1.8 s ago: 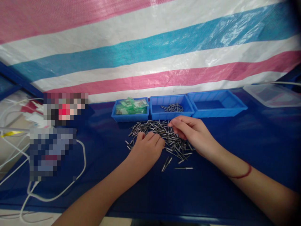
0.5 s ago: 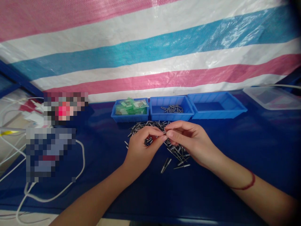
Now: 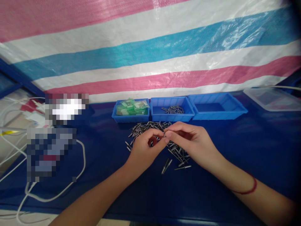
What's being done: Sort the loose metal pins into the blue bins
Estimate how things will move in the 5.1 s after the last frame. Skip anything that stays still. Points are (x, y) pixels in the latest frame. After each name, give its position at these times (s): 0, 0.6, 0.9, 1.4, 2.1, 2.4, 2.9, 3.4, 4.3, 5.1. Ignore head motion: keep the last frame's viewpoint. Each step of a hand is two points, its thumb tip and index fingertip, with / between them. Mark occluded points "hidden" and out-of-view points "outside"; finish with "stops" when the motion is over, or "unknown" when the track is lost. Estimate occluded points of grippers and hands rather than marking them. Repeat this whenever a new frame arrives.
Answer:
metal pin: (165, 135) (164, 133) (182, 107) hidden hidden hidden hidden hidden hidden hidden
metal pin: hidden hidden hidden hidden hidden hidden hidden (161, 132) (163, 132) (168, 115)
left hand: (168, 139)/(165, 139) (161, 135)/(160, 135) (163, 138)/(164, 135) (175, 156)/(178, 153) (173, 155)/(175, 157) (173, 154)/(172, 156) (170, 150)/(173, 149) (158, 132)/(161, 123) (166, 138)/(166, 139) (160, 132)/(159, 125)
right hand: (167, 135)/(165, 135) (166, 137)/(163, 141) (182, 110)/(178, 115) (179, 114)/(175, 114) (175, 121)/(171, 120) (175, 121)/(172, 123) (174, 122)/(171, 125) (164, 139)/(160, 138) (167, 135)/(163, 135) (173, 119)/(168, 123)

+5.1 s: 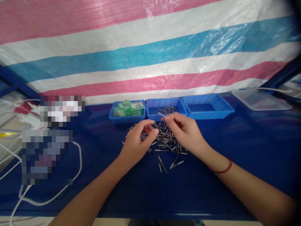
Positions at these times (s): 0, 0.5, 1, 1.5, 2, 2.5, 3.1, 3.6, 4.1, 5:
metal pin: hidden hidden hidden (158, 130) (159, 130) (159, 132) (160, 121) hidden hidden hidden
left hand: (155, 132)/(155, 125) (165, 148)/(164, 148) (164, 149)/(162, 148) (154, 132)/(155, 134) (159, 135)/(158, 136) (162, 136)/(161, 136) (155, 132)/(153, 125) (167, 146)/(166, 145) (163, 142)/(161, 143) (162, 137)/(162, 139)
right hand: (167, 119)/(163, 123) (174, 112)/(168, 121) (168, 119)/(165, 125) (162, 135)/(158, 133) (161, 132)/(160, 134) (162, 134)/(159, 134) (165, 124)/(162, 129) (174, 113)/(170, 115) (169, 122)/(165, 123) (161, 133)/(159, 132)

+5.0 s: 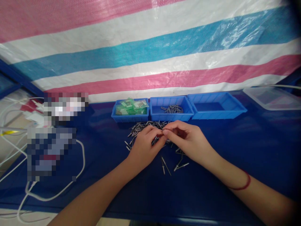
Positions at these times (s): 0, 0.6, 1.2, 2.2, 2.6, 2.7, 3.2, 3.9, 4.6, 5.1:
left hand: (166, 137)/(165, 139) (162, 134)/(160, 135) (159, 138)/(160, 138) (165, 141)/(164, 142) (163, 137)/(164, 140) (164, 138)/(164, 139) (165, 138)/(164, 140) (159, 135)/(158, 134) (150, 130)/(153, 125) (167, 142)/(166, 141)
right hand: (165, 133)/(163, 132) (167, 134)/(164, 134) (182, 109)/(176, 111) (170, 125)/(165, 129) (164, 133)/(160, 134) (164, 132)/(163, 131) (164, 136)/(165, 134) (167, 135)/(159, 132) (188, 107)/(180, 110) (178, 118)/(170, 122)

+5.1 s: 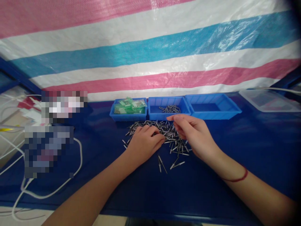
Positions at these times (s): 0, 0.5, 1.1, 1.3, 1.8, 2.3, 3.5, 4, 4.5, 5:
left hand: (164, 141)/(163, 140) (161, 140)/(158, 141) (158, 133)/(159, 135) (160, 134)/(161, 134) (161, 136)/(161, 134) (157, 133)/(156, 132) (150, 132)/(151, 130) (155, 134)/(154, 132) (152, 133)/(151, 133) (152, 133)/(150, 132)
right hand: (175, 117)/(167, 122) (171, 120)/(165, 126) (161, 133)/(160, 134) (161, 132)/(159, 133) (162, 133)/(158, 132) (162, 133)/(157, 133) (171, 121)/(166, 121) (168, 123)/(164, 124) stops

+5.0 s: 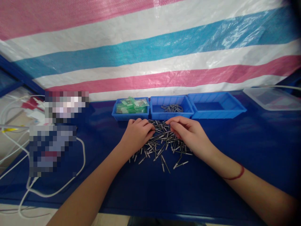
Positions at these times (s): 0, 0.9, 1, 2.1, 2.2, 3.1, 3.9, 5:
left hand: (154, 132)/(153, 132) (161, 131)/(161, 133) (162, 132)/(162, 134) (161, 132)/(159, 131) (162, 132)/(159, 130) (153, 132)/(152, 130) (151, 129)/(149, 129) (160, 133)/(160, 132)
right hand: (171, 123)/(166, 125) (164, 131)/(163, 131) (165, 130)/(164, 131) (168, 133)/(159, 131) (166, 132)/(159, 132) (175, 118)/(170, 118) (170, 125)/(166, 126) (162, 136)/(158, 137)

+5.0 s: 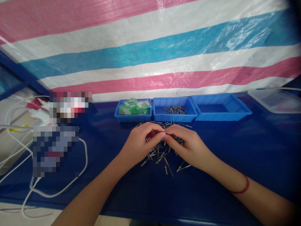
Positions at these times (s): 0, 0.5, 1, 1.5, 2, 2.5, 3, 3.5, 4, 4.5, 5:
metal pin: hidden hidden hidden hidden hidden hidden (162, 133) (165, 133) (165, 133) (172, 118) hidden
left hand: (163, 135)/(164, 134) (162, 133)/(163, 133) (162, 134)/(163, 136) (142, 125)/(146, 124) (160, 134)/(159, 132) (159, 134)/(157, 134) (160, 133)/(158, 134) (166, 137)/(164, 138) (165, 137)/(164, 137) (164, 134)/(163, 130) (160, 136)/(157, 130)
right hand: (165, 138)/(161, 139) (168, 135)/(165, 134) (166, 139)/(170, 146) (178, 109)/(175, 116) (166, 131)/(162, 132) (168, 131)/(164, 133) (165, 137)/(165, 136) (167, 135)/(165, 135) (170, 136)/(164, 135) (176, 120)/(174, 122) (187, 110)/(184, 112)

